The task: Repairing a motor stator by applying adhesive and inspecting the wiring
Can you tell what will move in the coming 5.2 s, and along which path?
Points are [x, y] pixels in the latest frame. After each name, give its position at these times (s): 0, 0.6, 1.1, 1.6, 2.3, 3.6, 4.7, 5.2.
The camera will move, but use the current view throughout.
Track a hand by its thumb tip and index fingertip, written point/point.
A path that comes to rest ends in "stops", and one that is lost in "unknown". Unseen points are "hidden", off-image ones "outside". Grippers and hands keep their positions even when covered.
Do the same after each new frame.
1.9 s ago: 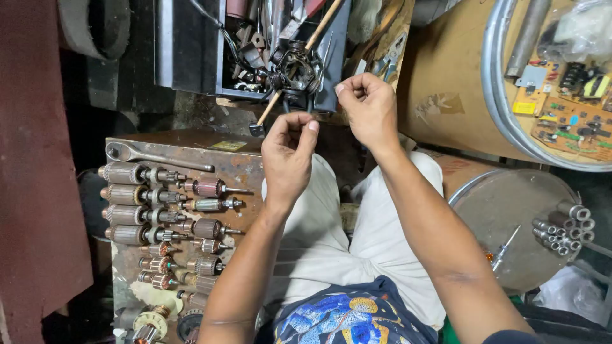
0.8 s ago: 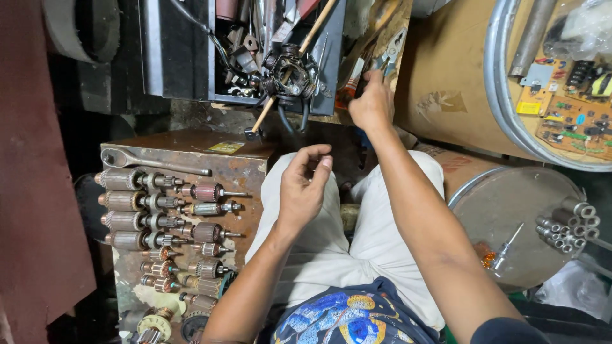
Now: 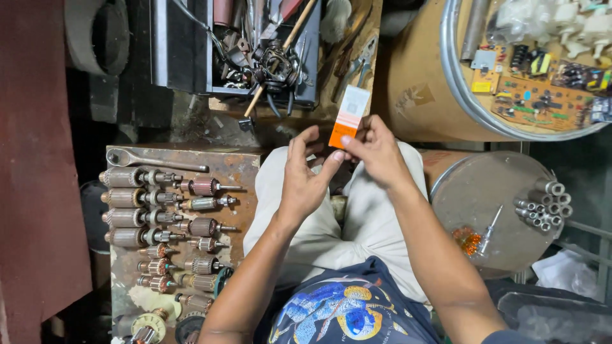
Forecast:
orange and white glue box: [349, 118] outside outside outside [371, 319] [334, 239] [256, 183] [222, 154]
white plastic glue bottle: hidden hidden hidden hidden hidden [360, 238] [290, 192] [239, 161]
small white bottle cap: hidden hidden hidden hidden hidden [387, 236] [313, 159] [242, 134]
left hand: [340, 156]/[318, 131] [376, 246]/[343, 192] [372, 254]/[381, 221] [347, 240]/[360, 213] [343, 231]/[360, 216] [343, 217]/[331, 187] [277, 187]/[249, 165] [236, 161]/[215, 148]
right hand: [343, 139]/[353, 130] [393, 242]/[417, 207] [417, 267]/[403, 273] [392, 259]/[386, 254] [385, 255]/[374, 253] [392, 238]/[384, 225] [316, 165]/[313, 146] [241, 136]/[237, 127]

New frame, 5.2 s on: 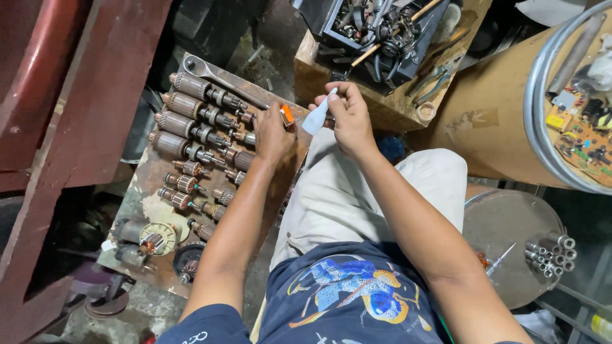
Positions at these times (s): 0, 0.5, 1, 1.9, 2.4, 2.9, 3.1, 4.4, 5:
orange and white glue box: [286, 115] [287, 118] [301, 133] stops
white plastic glue bottle: [317, 118] [313, 114] [330, 117] [480, 211] [465, 197] [432, 164] [380, 142] [286, 110] outside
small white bottle cap: [332, 94] [329, 92] [347, 95] [477, 186] [493, 162] [441, 150] [390, 140] hidden hidden
left hand: [294, 127]/[282, 107] [298, 133]/[283, 104] [278, 124]/[279, 121] [446, 197]/[459, 183] [439, 186]/[449, 175] [417, 161]/[421, 141] [372, 142]/[371, 122] [292, 114]/[287, 102] [325, 103]/[323, 93]
right hand: [332, 95]/[329, 86] [329, 93]/[326, 84] [347, 97]/[345, 87] [461, 181]/[459, 177] [506, 156]/[480, 153] [438, 154]/[448, 142] [391, 149]/[387, 136] [309, 109]/[298, 104] outside

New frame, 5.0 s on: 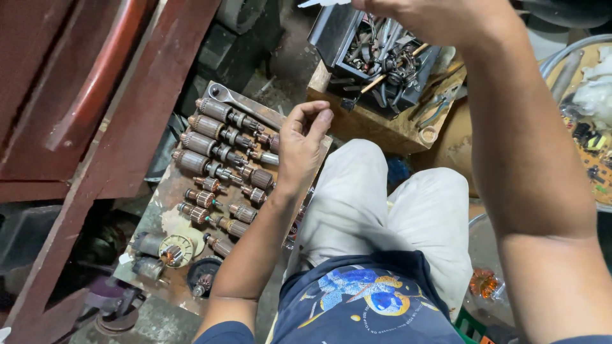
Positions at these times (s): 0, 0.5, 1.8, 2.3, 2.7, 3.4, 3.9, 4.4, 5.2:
white plastic glue bottle: [330, 2] outside [401, 134] [396, 132] [407, 130] stops
round motor stator with black cable: [402, 67] [402, 67] [402, 67] [402, 67] [402, 67] [402, 67] [399, 78] [394, 79] [389, 77]
left hand: [328, 112]/[326, 103] [323, 117]/[321, 109] [407, 140]/[412, 142] [395, 140]/[403, 141] [382, 149]/[395, 142] [401, 144]/[401, 140] [394, 106]/[393, 49] [389, 104]/[386, 52] [389, 96]/[382, 47]
right hand: [357, 5]/[377, 6] outside [393, 143]/[401, 134] [390, 144]/[401, 138] [404, 137]/[415, 127] outside [437, 103]/[437, 94] [406, 108]/[409, 100] [412, 109]/[414, 100]

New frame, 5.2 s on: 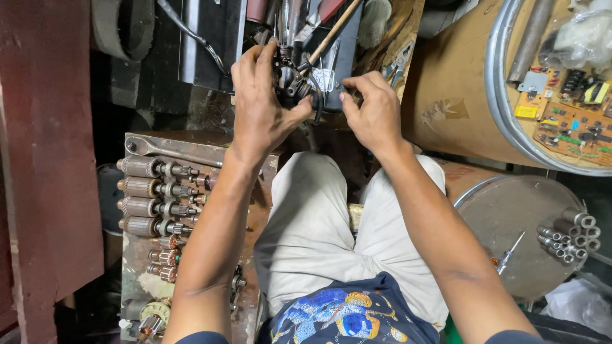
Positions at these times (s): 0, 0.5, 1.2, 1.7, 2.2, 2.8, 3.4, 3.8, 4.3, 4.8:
white plastic glue bottle: [352, 117] [352, 117] [352, 117] [352, 117] [352, 117] [352, 117] [364, 117] [372, 127] [402, 201] [400, 227]
round motor stator with black cable: [292, 84] [244, 151] [305, 222] [302, 197] [294, 176] [294, 171] [299, 181] [299, 196] [312, 236] [316, 256]
left hand: [309, 96]/[274, 42] [238, 182]/[250, 113] [260, 191]/[307, 191] [287, 181]/[292, 167] [281, 162]/[289, 153] [282, 159]/[287, 149] [288, 170]/[290, 157] [288, 184]/[291, 168] [307, 216]/[306, 198] [309, 235]/[309, 216]
right hand: [347, 97]/[347, 83] [339, 143]/[338, 125] [329, 227]/[335, 199] [334, 203]/[335, 186] [349, 103]/[348, 93] [387, 100]/[382, 87] [362, 117]/[371, 114] [366, 131]/[380, 125] [393, 222]/[410, 192] [394, 243]/[405, 222]

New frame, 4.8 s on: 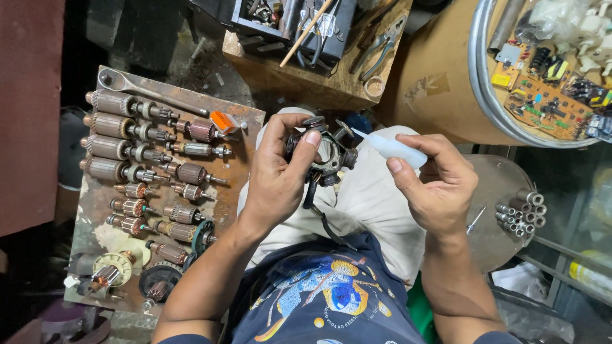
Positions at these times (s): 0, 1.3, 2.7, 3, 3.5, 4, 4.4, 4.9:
white plastic glue bottle: [395, 150] [393, 151] [377, 82] [358, 70] [348, 84] [346, 79] stops
round motor stator with black cable: [323, 149] [326, 149] [310, 130] [303, 120] [301, 115] [300, 115] [301, 118] [301, 123]
small dark insulating piece: hidden hidden hidden hidden hidden hidden [342, 37] [351, 77]
left hand: [316, 134]/[316, 121] [321, 133]/[321, 120] [301, 116]/[300, 105] [293, 110]/[291, 99] [291, 104]/[290, 96] [290, 104]/[288, 97] [290, 109]/[288, 99] [290, 112]/[289, 101]
right hand: [391, 161]/[402, 139] [390, 160]/[399, 141] [372, 88]/[385, 74] [358, 79]/[364, 65] [348, 85]/[357, 84] [365, 78]/[369, 62] [347, 50]/[344, 38] [343, 64]/[343, 57]

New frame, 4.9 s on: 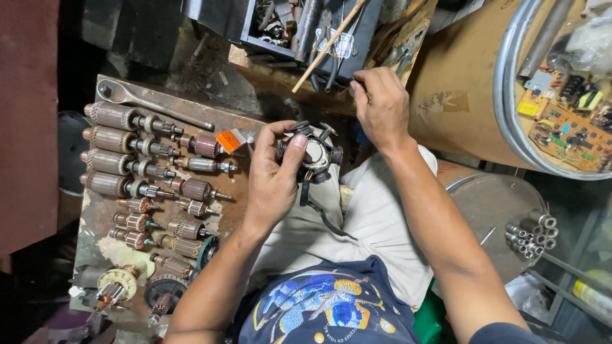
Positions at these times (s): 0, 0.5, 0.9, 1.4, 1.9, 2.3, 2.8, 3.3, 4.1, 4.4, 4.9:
round motor stator with black cable: [311, 151] [322, 168] [331, 188] [330, 193] [329, 193] [330, 193] [330, 193] [331, 193] [330, 192] [329, 187] [326, 184]
small dark insulating piece: [365, 100] [375, 148] [371, 168] [357, 175] [354, 175] [353, 176] [352, 176] [352, 175] [351, 176] hidden hidden
left hand: [301, 141]/[299, 127] [312, 156]/[312, 140] [324, 176]/[321, 159] [324, 186]/[317, 165] [325, 190]/[316, 168] [326, 190]/[317, 168] [328, 191]/[319, 167] [329, 191]/[321, 165] [326, 187]/[319, 164] [318, 174]/[317, 159] [315, 172]/[315, 158]
right hand: [356, 83]/[356, 75] [379, 150]/[384, 135] [372, 171]/[376, 162] [363, 174]/[366, 171] [361, 173]/[365, 171] [362, 174]/[364, 173] [361, 174]/[361, 173] [360, 172]/[360, 172] [360, 174]/[363, 171] [375, 172]/[368, 169] [364, 170]/[366, 162]

